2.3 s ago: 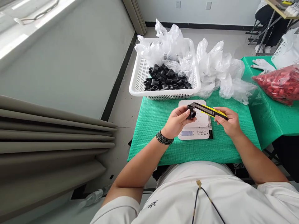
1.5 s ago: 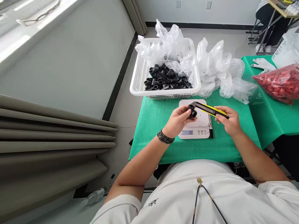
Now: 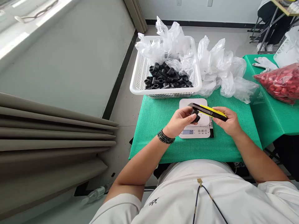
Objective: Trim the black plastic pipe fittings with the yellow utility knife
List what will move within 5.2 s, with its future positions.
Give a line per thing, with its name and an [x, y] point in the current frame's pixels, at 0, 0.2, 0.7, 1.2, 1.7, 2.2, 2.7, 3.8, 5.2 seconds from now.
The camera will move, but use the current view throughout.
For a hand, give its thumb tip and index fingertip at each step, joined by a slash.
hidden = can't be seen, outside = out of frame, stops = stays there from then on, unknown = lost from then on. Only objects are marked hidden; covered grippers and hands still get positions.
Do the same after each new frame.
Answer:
black plastic pipe fitting: [196, 116] [195, 116] [194, 113] [186, 106] [186, 108] [187, 110] [187, 109] [187, 111] [185, 112]
left hand: [198, 115]/[198, 112] [198, 116]/[199, 112] [197, 115]/[196, 108] [189, 107]/[185, 102] [190, 108]/[185, 102] [191, 108]/[186, 104] [191, 108]/[186, 104] [193, 109]/[184, 108] [196, 109]/[183, 109]

